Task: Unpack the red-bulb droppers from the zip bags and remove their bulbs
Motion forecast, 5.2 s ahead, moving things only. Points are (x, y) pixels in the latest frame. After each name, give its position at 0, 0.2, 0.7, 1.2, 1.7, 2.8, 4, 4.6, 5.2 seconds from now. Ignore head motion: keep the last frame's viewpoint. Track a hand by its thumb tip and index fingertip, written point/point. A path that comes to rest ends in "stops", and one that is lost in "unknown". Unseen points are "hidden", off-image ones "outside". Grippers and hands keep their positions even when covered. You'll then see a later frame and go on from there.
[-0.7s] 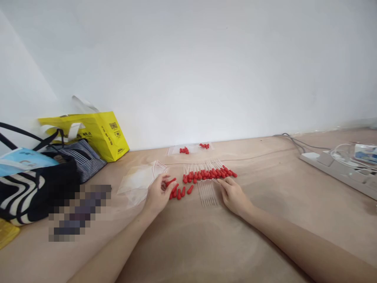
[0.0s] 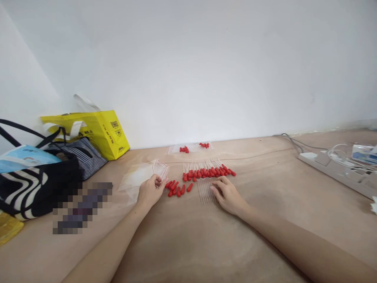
red rubber bulb: hidden hidden (181, 175) (175, 180) (196, 190) (200, 195) (193, 191) (162, 193) (162, 187)
clear glass dropper tube: hidden hidden (184, 167) (184, 169) (207, 189) (207, 194) (212, 188) (216, 184) (215, 192)
left hand: (167, 180)/(162, 185) (165, 179)/(163, 184) (188, 178)/(182, 180) (176, 181)/(174, 183) (194, 192)/(194, 192) (195, 195)/(202, 194) (190, 193)/(193, 192) (167, 194)/(160, 197) (163, 189)/(160, 195)
right hand: (213, 188)/(211, 188) (212, 189)/(210, 189) (211, 191)/(209, 189) (211, 194)/(207, 187) (209, 192)/(203, 187) (211, 193)/(203, 193) (215, 190)/(210, 186) (223, 188)/(216, 189) (218, 187)/(211, 185)

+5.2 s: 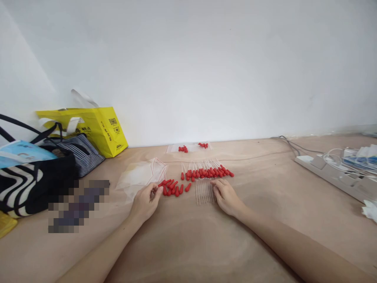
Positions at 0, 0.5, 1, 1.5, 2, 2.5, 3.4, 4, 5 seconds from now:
red rubber bulb: (182, 176) (186, 183) (191, 192) (196, 203) (198, 204) (198, 207) (165, 180) hidden hidden
clear glass dropper tube: (182, 167) (188, 176) (195, 188) (205, 204) (205, 205) (205, 207) (221, 181) (216, 190) hidden
left hand: (162, 188)/(158, 194) (183, 172)/(178, 178) unknown
right hand: (217, 187)/(210, 185) (220, 185)/(214, 185) (219, 186)/(213, 184) (211, 213)/(205, 201) (206, 205)/(202, 202) (207, 206)/(207, 210) (227, 186)/(220, 183) (219, 186)/(212, 185) (219, 187)/(211, 182)

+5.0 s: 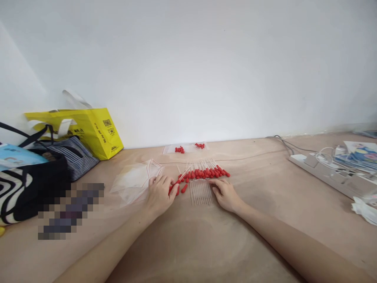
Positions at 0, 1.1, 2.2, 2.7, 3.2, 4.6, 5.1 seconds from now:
red rubber bulb: (173, 186) (193, 199) (180, 202) (171, 180) hidden hidden hidden
clear glass dropper tube: (184, 175) (201, 200) (214, 189) (215, 187) (212, 191) hidden hidden
red rubber bulb: hidden hidden hidden hidden (179, 178) (183, 196) (191, 201)
clear glass dropper tube: hidden hidden hidden hidden hidden (197, 185) (202, 199)
left hand: (177, 184)/(174, 187) (192, 199)/(195, 196) (177, 200)/(181, 202) (171, 178)/(167, 181) (180, 174)/(177, 178) (182, 198)/(181, 200) (189, 202)/(190, 200)
right hand: (215, 188)/(208, 183) (202, 199)/(200, 198) (219, 192)/(214, 191) (221, 186)/(212, 180) (216, 187)/(208, 183) (209, 190)/(206, 181) (202, 198)/(200, 196)

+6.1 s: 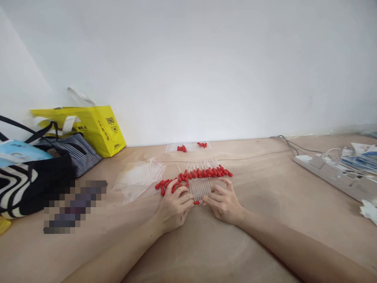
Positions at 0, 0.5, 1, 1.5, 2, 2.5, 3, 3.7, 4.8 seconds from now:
red rubber bulb: (196, 203) (174, 192) (180, 190) (179, 191) (196, 195) (222, 180) (223, 179) hidden hidden
clear glass dropper tube: (203, 203) (215, 192) (209, 186) (200, 189) hidden hidden hidden hidden hidden
red rubber bulb: hidden hidden hidden hidden hidden hidden (209, 167) (187, 194) (192, 197)
left hand: (191, 203)/(193, 206) (178, 199)/(184, 200) (177, 193)/(185, 188) (178, 193)/(180, 192) (188, 198)/(193, 195) (197, 177)/(196, 178) (210, 167)/(206, 171) (184, 195)/(186, 195) (190, 196)/(195, 194)
right hand: (205, 200)/(205, 202) (214, 193)/(212, 194) (215, 190)/(202, 180) (201, 193)/(196, 192) (197, 198)/(194, 193) (224, 182)/(223, 179) (227, 177)/(226, 180) (199, 198)/(195, 192) (203, 196)/(194, 196)

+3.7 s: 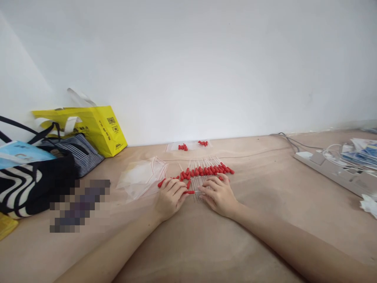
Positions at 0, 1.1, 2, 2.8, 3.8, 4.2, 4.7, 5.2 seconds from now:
red rubber bulb: (190, 192) (195, 194) (190, 194) (166, 178) hidden hidden hidden hidden
clear glass dropper tube: (200, 191) (202, 194) (206, 190) (214, 185) (215, 189) hidden hidden hidden
red rubber bulb: hidden hidden hidden hidden (195, 171) (184, 187) (197, 196) (199, 197)
clear glass dropper tube: hidden hidden hidden hidden hidden (196, 180) (207, 195) (205, 197)
left hand: (187, 193)/(188, 193) (193, 194)/(198, 191) (187, 194)/(191, 191) (166, 180)/(166, 178) (197, 171)/(194, 174) (184, 187)/(184, 188) (193, 197)/(194, 197) (197, 198)/(201, 195)
right hand: (202, 195)/(198, 190) (206, 193)/(197, 193) (211, 188)/(206, 186) (219, 186)/(212, 184) (220, 185)/(215, 185) (215, 189)/(210, 180) (205, 197)/(201, 194) (207, 195)/(200, 196)

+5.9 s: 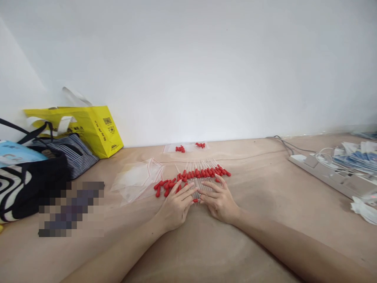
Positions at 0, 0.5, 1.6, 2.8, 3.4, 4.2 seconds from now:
red rubber bulb: (195, 200) (184, 195) (158, 186) hidden hidden hidden
clear glass dropper tube: (202, 200) (210, 191) (211, 191) hidden hidden hidden
red-bulb glass dropper: hidden hidden hidden hidden (187, 181) (195, 198)
left hand: (190, 202)/(197, 204) (183, 197)/(186, 191) (164, 185)/(160, 184) (183, 171)/(178, 173) (184, 185)/(185, 190) (190, 199)/(194, 197)
right hand: (204, 199)/(199, 202) (212, 189)/(204, 184) (212, 187)/(209, 188) (216, 186)/(213, 186) (212, 186)/(208, 177) (201, 197)/(195, 194)

